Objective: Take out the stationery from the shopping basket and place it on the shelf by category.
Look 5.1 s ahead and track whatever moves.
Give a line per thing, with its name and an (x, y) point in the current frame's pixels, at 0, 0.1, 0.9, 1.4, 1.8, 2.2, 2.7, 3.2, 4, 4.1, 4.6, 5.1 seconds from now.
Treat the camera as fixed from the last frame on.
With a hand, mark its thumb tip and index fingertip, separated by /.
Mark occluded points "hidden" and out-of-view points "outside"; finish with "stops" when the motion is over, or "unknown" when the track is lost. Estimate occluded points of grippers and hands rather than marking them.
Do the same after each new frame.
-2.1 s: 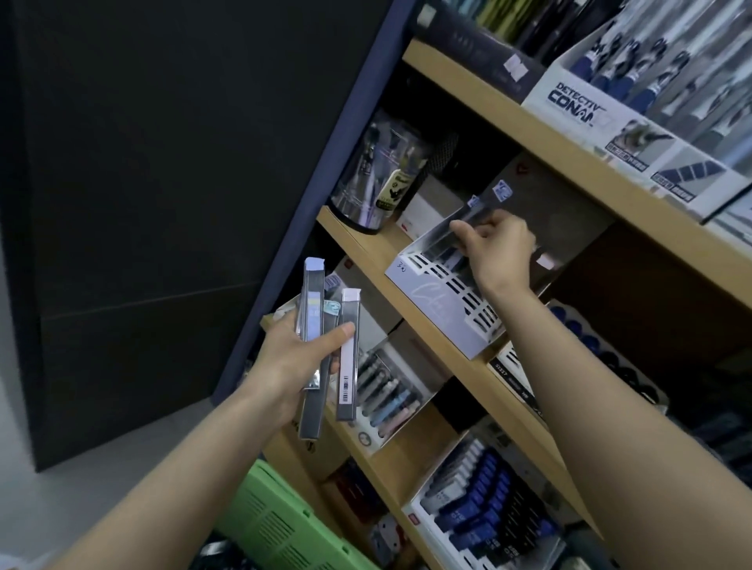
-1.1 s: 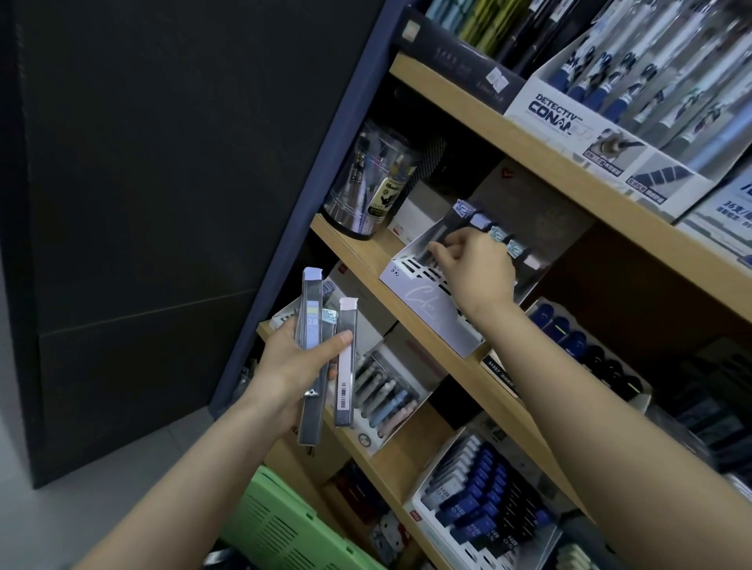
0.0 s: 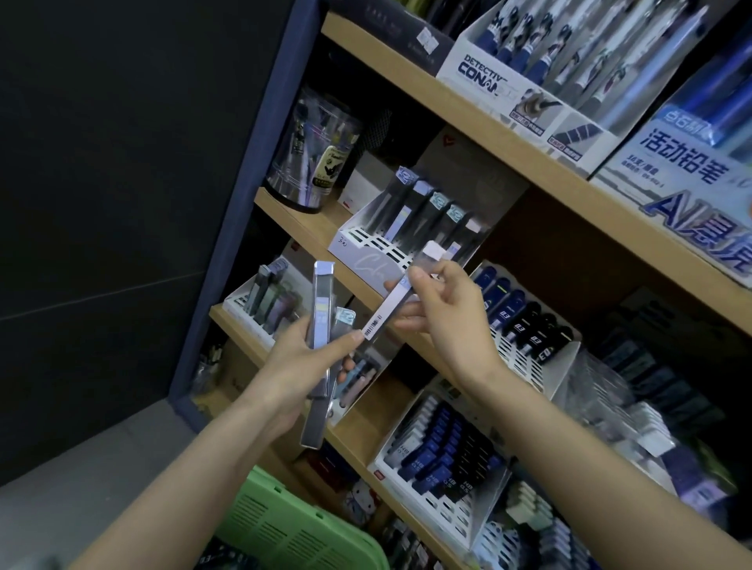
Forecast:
long lead case with pink cap: (398, 294) (403, 288) (466, 236) (459, 246) (449, 251) stops
long lead case with teal cap: (325, 381) (330, 381) (337, 383) (336, 382) (330, 381) (330, 380) (327, 374) (370, 305) (439, 214) (431, 216) (420, 226) (419, 228)
long lead case with lavender cap: (321, 323) (323, 322) (339, 324) (337, 323) (330, 322) (323, 322) (298, 318) (308, 328) (306, 313) (308, 313) (307, 312) (303, 323)
left hand: (362, 332)/(358, 332) (365, 332)/(361, 331) (370, 339)/(362, 336) (366, 339)/(360, 331) (361, 336)/(355, 330) (357, 330)/(354, 326) (334, 314)/(343, 316) (347, 327)/(349, 338) (339, 314)/(338, 329) (341, 315)/(338, 330) (340, 314)/(339, 326) (336, 327)/(334, 342)
right hand: (413, 267)/(406, 267) (404, 284)/(391, 274) (465, 233)/(470, 241) (459, 244)/(466, 253) (441, 256)/(451, 265) (458, 260)/(474, 245) (322, 371)/(324, 360) (363, 306)/(365, 317) (425, 217)/(431, 229) (419, 219)/(424, 230) (403, 236)/(410, 251) (398, 242)/(406, 260)

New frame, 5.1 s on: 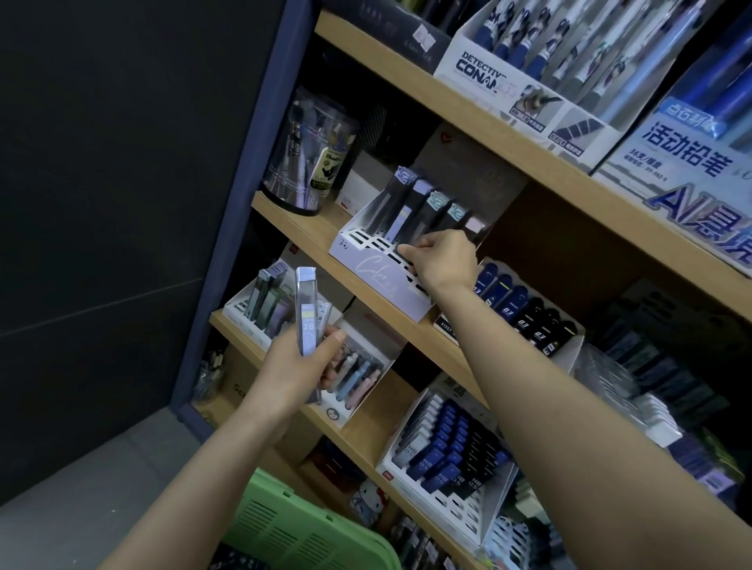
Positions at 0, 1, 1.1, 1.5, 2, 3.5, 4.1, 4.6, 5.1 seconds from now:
long lead case with lavender cap: (308, 328) (343, 330) (355, 323) (374, 304) (358, 295) (411, 205) (405, 213) stops
short clear lead case: hidden hidden (332, 333) (339, 324) (320, 320) (292, 300) (292, 300) (295, 304) (310, 314)
left hand: (341, 331)/(340, 346) (367, 346)/(360, 351) (364, 337)/(355, 348) (360, 318)/(379, 348) (358, 327)/(355, 318) (321, 295)/(317, 309) (321, 297)/(315, 312) (326, 301)/(318, 314) (337, 317)/(338, 319)
right hand: (399, 242)/(407, 259) (345, 304)/(343, 320) (366, 290)/(365, 315) (387, 271)/(373, 272) (362, 276)/(363, 285) (422, 174)/(428, 162) (416, 174)/(419, 169) (415, 185)/(417, 176) (333, 266)/(333, 262)

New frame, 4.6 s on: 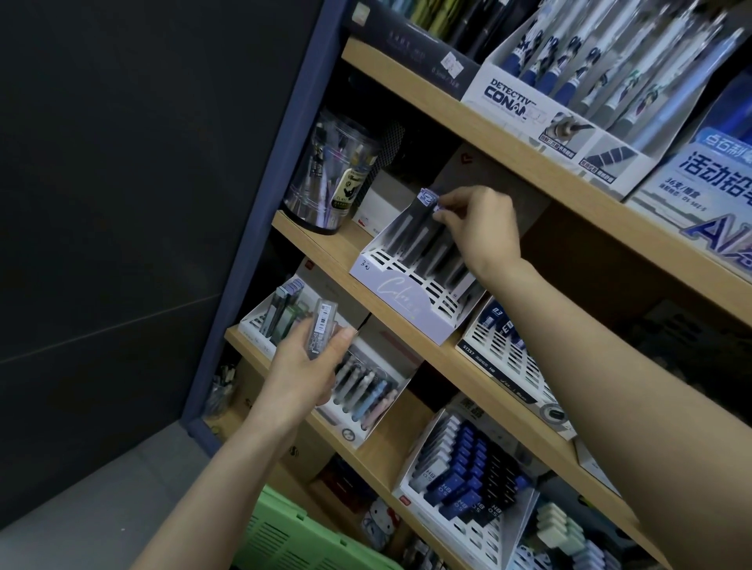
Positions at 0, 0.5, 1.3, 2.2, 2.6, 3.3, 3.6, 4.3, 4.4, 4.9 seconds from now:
short clear lead case: (321, 329) (335, 339) (383, 334) (514, 435) (660, 516) outside (716, 423) (657, 416) (654, 418) hidden
short clear lead case with white label: hidden hidden (323, 355) (426, 415) (473, 479) (635, 500) (624, 469) (627, 459) (641, 465) (704, 464)
left hand: (351, 326)/(343, 340) (362, 342)/(363, 343) (355, 328)/(360, 334) (439, 395)/(441, 419) (489, 458)/(489, 480) (637, 485)/(654, 487) (639, 464)/(634, 456) (634, 461)/(639, 454) (643, 468)/(634, 456) (723, 498)/(700, 434)
right hand: (438, 207)/(439, 197) (359, 290)/(357, 286) (394, 333)/(385, 325) (505, 429)/(504, 403) (652, 499)/(650, 478) outside (726, 406)/(724, 394) (665, 409)/(647, 401) (671, 402)/(655, 391) (708, 487)/(700, 462)

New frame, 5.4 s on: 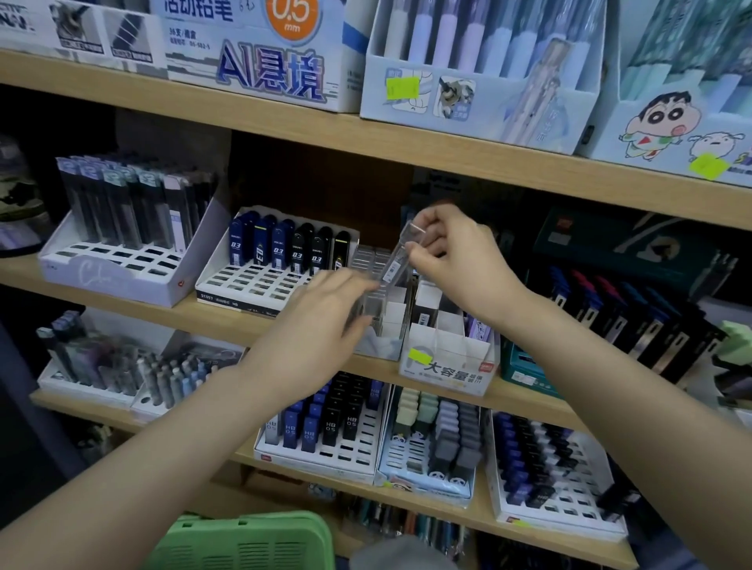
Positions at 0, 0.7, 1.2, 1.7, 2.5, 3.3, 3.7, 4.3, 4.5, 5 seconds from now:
short clear lead case with white label: (398, 259) (387, 261) (382, 276) (377, 297) hidden hidden hidden hidden hidden hidden
left hand: (372, 311)/(386, 269) (369, 320)/(385, 272) (368, 320)/(383, 270) (362, 322)/(382, 266) outside unknown
right hand: (404, 243)/(407, 231) (390, 236)/(391, 231) (379, 258)/(384, 251) (378, 267)/(374, 272) (256, 465)/(266, 455) outside outside outside outside outside

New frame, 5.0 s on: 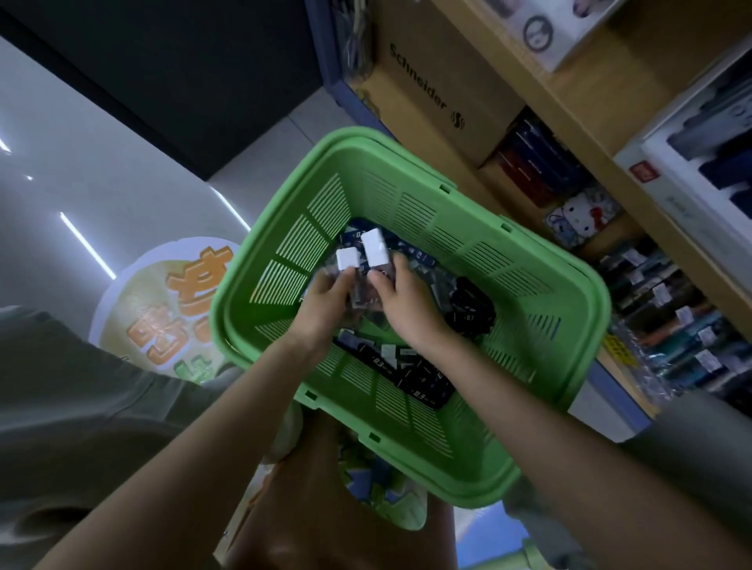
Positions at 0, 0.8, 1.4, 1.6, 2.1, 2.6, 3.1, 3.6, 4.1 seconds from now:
bunch of white-capped lead cases: (363, 269) (324, 285) (338, 265) (333, 265) (327, 264) (330, 265) (320, 271) (344, 271) (460, 234)
long lead case with lavender cap and label: hidden hidden hidden hidden hidden hidden hidden (410, 292) (633, 331)
long lead case with pink cap and barcode: hidden hidden hidden hidden hidden hidden (388, 312) (394, 298) (528, 316)
left hand: (352, 267)/(360, 277) (349, 276)/(341, 283) (363, 264)/(355, 273) (354, 260)/(342, 265) (348, 266)/(346, 271) (351, 268)/(349, 267) (342, 286)/(339, 281) (385, 278)/(372, 277) (537, 247)/(506, 252)
right hand: (372, 267)/(374, 258) (330, 339)/(326, 315) (362, 272)/(357, 274) (388, 288)/(402, 283) (365, 281)/(390, 294) (366, 286)/(380, 290) (377, 307)/(386, 318) (379, 302)/(379, 300) (586, 334)/(576, 352)

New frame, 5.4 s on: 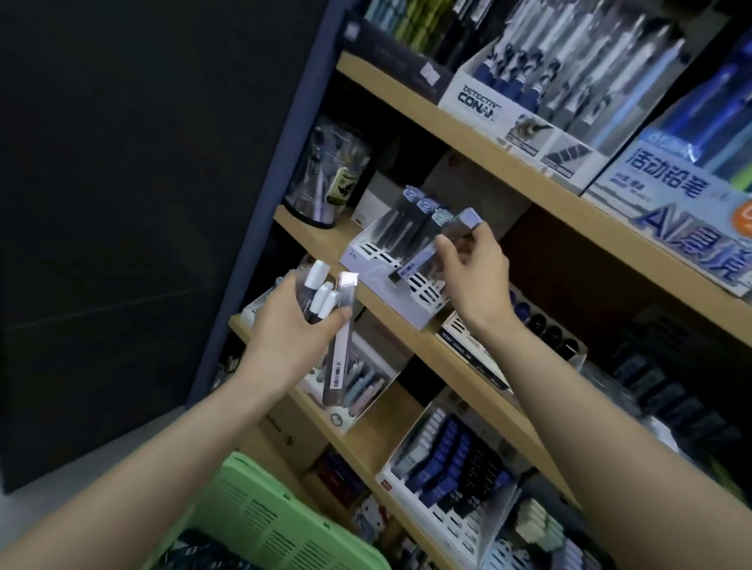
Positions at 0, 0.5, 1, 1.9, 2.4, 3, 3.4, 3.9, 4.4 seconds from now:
bunch of white-capped lead cases: (315, 296) (290, 280) (275, 282) (277, 294) (295, 304) (318, 307) (344, 304) (340, 304) (337, 308)
long lead case with lavender cap and label: (434, 247) (408, 217) (399, 213) (386, 218) stops
long lead case with pink cap and barcode: (340, 340) (318, 318) (302, 318) (312, 327) (332, 309) (358, 331) (444, 283) (464, 254) (473, 260)
left hand: (352, 304)/(332, 278) (321, 286)/(304, 269) (305, 288)/(289, 274) (310, 298)/(301, 292) (331, 308)/(321, 302) (362, 310)/(364, 307) (381, 308)/(369, 312) (374, 307)/(365, 312) (368, 311)/(360, 313)
right hand: (440, 231)/(447, 238) (410, 202)/(418, 208) (399, 201)/(410, 209) (371, 221)/(374, 229) (327, 320)/(324, 321) (340, 343)/(359, 309) (436, 292)/(430, 288) (455, 254)/(458, 257) (461, 259)/(475, 260)

